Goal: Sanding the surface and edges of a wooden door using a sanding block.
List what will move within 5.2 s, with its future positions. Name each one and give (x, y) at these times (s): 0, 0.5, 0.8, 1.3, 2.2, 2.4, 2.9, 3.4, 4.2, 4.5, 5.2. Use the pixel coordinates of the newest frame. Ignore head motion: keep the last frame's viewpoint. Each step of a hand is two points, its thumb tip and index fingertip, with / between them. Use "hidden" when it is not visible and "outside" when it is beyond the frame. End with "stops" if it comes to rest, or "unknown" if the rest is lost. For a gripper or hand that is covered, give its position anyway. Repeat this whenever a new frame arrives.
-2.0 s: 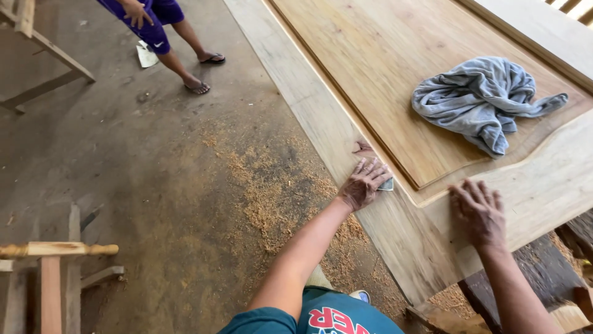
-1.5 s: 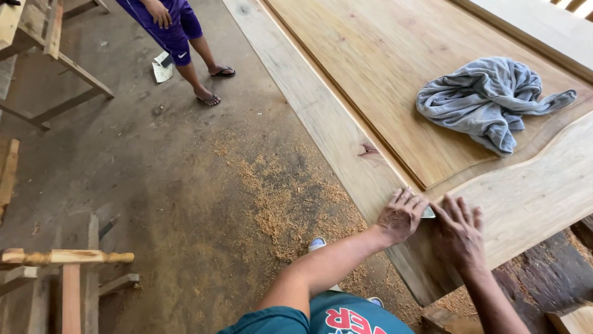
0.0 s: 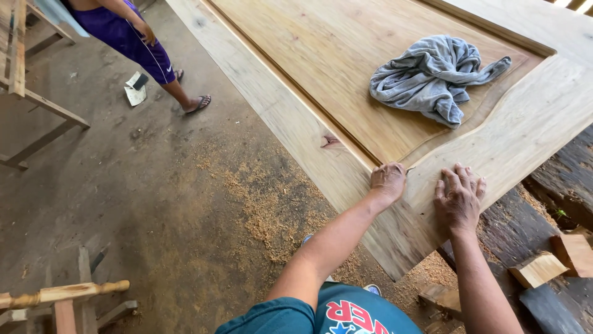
dark gray square sanding pad: (403, 172) (408, 170) (407, 173) hidden hidden hidden hidden (371, 199) (268, 219) (272, 210) (272, 209)
left hand: (401, 177)/(400, 179) (402, 176)/(402, 179) (406, 182)/(403, 178) (403, 189)/(400, 183) (405, 183)/(403, 190) (402, 180)/(400, 190) (399, 195)/(394, 198) (364, 195)/(367, 196) (270, 223)/(269, 210) (275, 214)/(273, 200) (276, 210)/(274, 198)
right hand: (441, 181)/(446, 171) (441, 182)/(447, 170) (442, 182)/(448, 171) (442, 182)/(448, 171) (438, 184)/(443, 170) (434, 183)/(438, 169) (429, 183)/(435, 169) (424, 192)/(425, 175) (321, 164)/(330, 145) (319, 162)/(330, 142) (322, 169)/(331, 149)

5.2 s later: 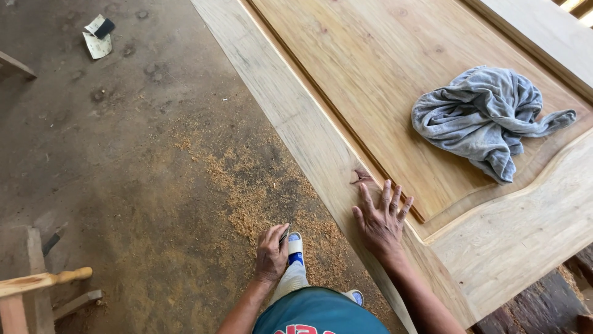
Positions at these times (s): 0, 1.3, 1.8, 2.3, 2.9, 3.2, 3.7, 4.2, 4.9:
dark gray square sanding pad: (284, 236) (257, 186) (266, 173) (282, 181) (380, 249) (370, 250) (453, 325) outside outside
left hand: (288, 238)/(287, 224) (264, 187)/(269, 192) (266, 170)/(267, 168) (281, 184)/(284, 173) (365, 251)/(384, 235) (359, 255)/(370, 233) (443, 302)/(453, 291) (350, 262)/(351, 238) (326, 301)/(312, 271)
right hand: (353, 207)/(364, 182) (314, 217)/(333, 189) (417, 281)/(456, 274) (417, 287)/(441, 266) (578, 201)/outside (567, 191)/outside (491, 304)/(493, 277) outside/(574, 317) (336, 244)/(312, 234)

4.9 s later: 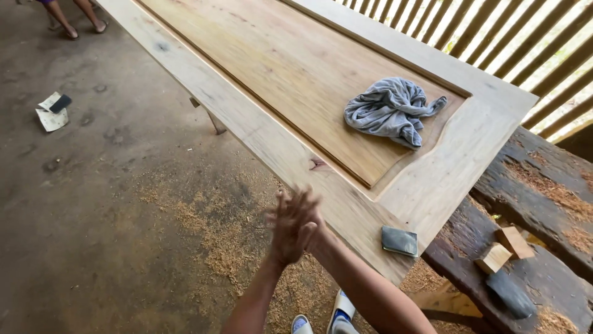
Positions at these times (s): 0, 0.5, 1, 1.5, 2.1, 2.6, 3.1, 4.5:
dark gray square sanding pad: (399, 241) (397, 238) (408, 239) (405, 232) (448, 184) (472, 141) (454, 174) (454, 190)
left hand: (307, 211)/(294, 185) (297, 232)/(295, 218) (339, 207)/(341, 199) (352, 198)/(353, 191) (339, 167)/(328, 157) (332, 170)/(322, 162) stops
right hand: (309, 188)/(290, 195) (381, 241)/(400, 217) (378, 243)/(380, 226) (376, 245)/(388, 228) (412, 190)/(441, 179) (442, 149)/(464, 140) (455, 172)/(475, 164) (457, 203)/(453, 190)

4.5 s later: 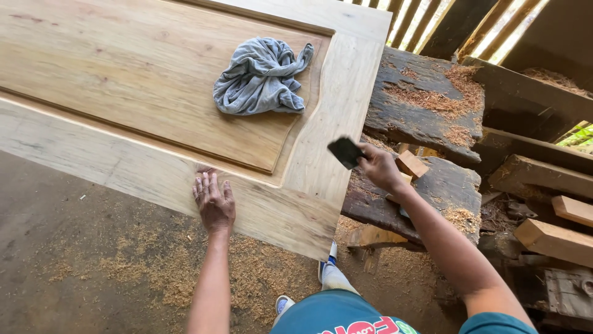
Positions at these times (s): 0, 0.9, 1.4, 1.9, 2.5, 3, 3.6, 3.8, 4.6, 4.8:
dark gray square sanding pad: (346, 152) (334, 179) (335, 189) (336, 199) (359, 90) (333, 208) (372, 70) (379, 52) (332, 178) (350, 110)
left hand: (227, 182)/(215, 174) (327, 181)/(326, 178) (302, 180)/(299, 173) (234, 178)/(219, 164) (234, 181)/(216, 171) (234, 179)/(220, 172) (234, 193)/(220, 183) (235, 205)/(219, 194) (233, 181)/(221, 173) (234, 185)/(222, 174)
right hand: (355, 160)/(347, 150) (360, 166)/(361, 151) (353, 157)/(350, 143) (333, 209)/(325, 190) (358, 97)/(352, 86) (329, 209)/(321, 193) (371, 78)/(362, 67) (376, 60)/(370, 51) (337, 182)/(324, 169) (350, 109)/(343, 104)

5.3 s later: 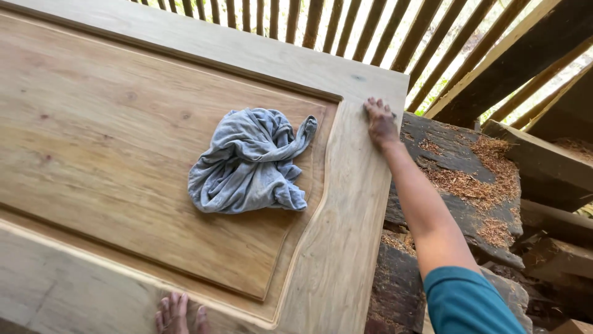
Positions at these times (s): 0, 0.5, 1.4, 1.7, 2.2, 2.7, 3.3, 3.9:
dark gray square sanding pad: (381, 112) (316, 332) (346, 113) (320, 245) (312, 263) (350, 104) (317, 223) (329, 186)
left hand: (205, 305)/(184, 293) (200, 299)/(182, 284) (207, 299)/(181, 285) (205, 293)/(184, 277) (206, 293)/(193, 275) (210, 299)/(194, 283) (208, 293)/(193, 277) (203, 288)/(196, 274)
right hand: (369, 111)/(362, 101) outside/(298, 321) (344, 119)/(334, 108) (314, 251)/(300, 238) (313, 267)/(294, 254) (344, 110)/(334, 99) (315, 225)/(301, 214) (320, 191)/(308, 180)

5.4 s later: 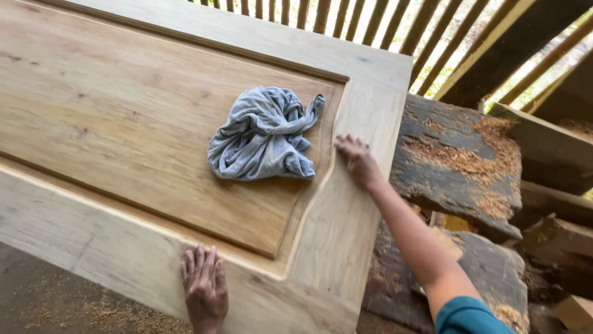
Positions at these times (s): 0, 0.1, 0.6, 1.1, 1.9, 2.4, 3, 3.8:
dark gray square sanding pad: (352, 148) (356, 119) (357, 108) (300, 300) (362, 94) (357, 146) (339, 275) (381, 96)
left hand: (219, 268)/(214, 253) (220, 270)/(214, 255) (226, 267)/(213, 251) (228, 257)/(218, 245) (219, 275)/(213, 262) (222, 270)/(214, 257) (217, 269)/(214, 252) (216, 277)/(210, 263)
right hand: (345, 151)/(333, 141) (352, 122)/(339, 112) (346, 107)/(337, 100) (292, 311)/(279, 293) (357, 98)/(347, 89) (352, 150)/(340, 140) (338, 279)/(322, 266) (375, 98)/(367, 89)

